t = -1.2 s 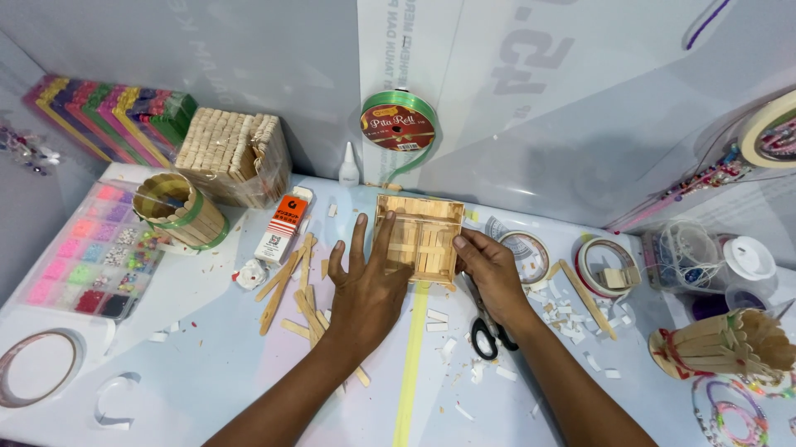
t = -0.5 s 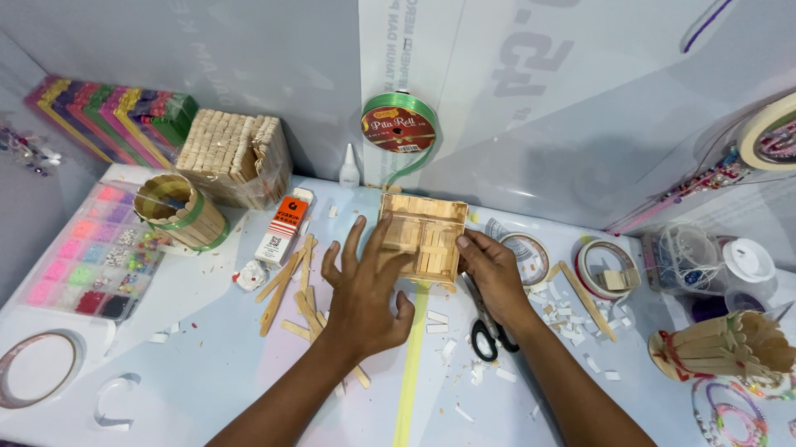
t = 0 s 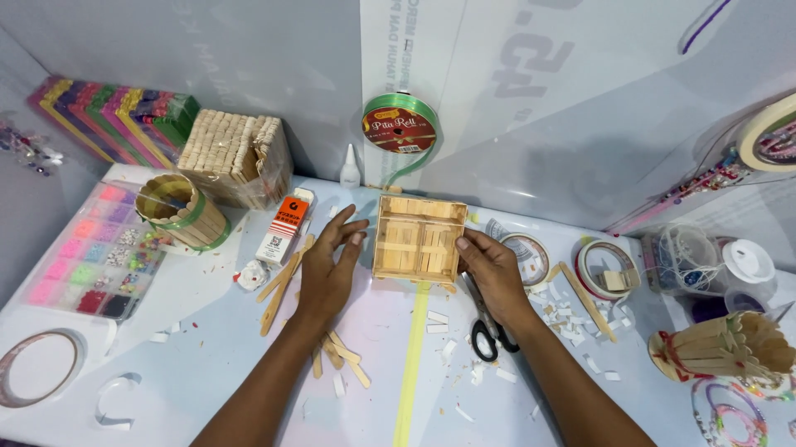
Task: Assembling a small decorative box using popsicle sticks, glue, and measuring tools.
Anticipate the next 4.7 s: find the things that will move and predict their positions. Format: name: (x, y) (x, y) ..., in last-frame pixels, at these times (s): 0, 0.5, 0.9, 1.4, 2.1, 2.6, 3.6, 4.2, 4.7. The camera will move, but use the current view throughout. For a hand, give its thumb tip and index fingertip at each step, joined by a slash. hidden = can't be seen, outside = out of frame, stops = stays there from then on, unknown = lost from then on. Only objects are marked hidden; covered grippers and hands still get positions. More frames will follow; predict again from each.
left hand: (356, 236)/(353, 206) (375, 249)/(369, 211) (374, 247)/(370, 213) (375, 245)/(370, 213) (375, 248)/(370, 215) (372, 241)/(372, 215) (387, 266)/(378, 222) (381, 265)/(380, 228) (379, 259)/(380, 237)

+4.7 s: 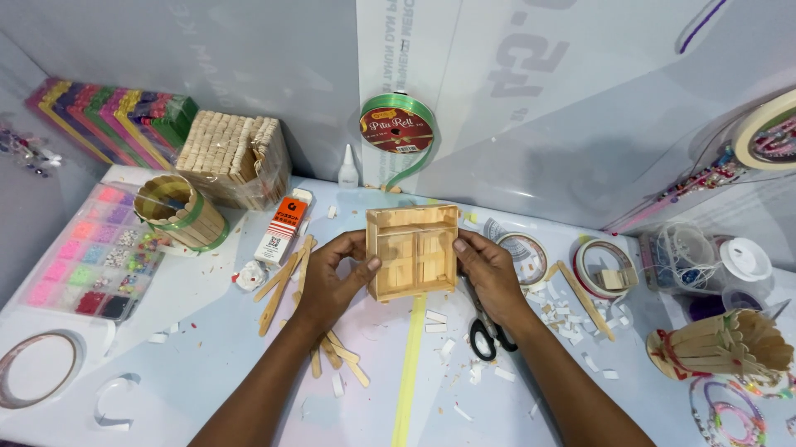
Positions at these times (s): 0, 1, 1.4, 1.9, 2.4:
popsicle-stick box with dividers: (413, 252) (405, 243) (367, 210) (388, 244) (385, 256)
small white paper scrap: (437, 317) (437, 317) (437, 317) (433, 323) (444, 291)
left hand: (377, 259)/(379, 236) (368, 240)/(364, 214) (327, 225)/(313, 201) (364, 248)/(339, 217) (359, 252)/(340, 234)
right hand: (457, 240)/(446, 226) (451, 241)/(446, 227) (454, 288)/(443, 281) (445, 328)/(443, 323) (453, 298)/(451, 292)

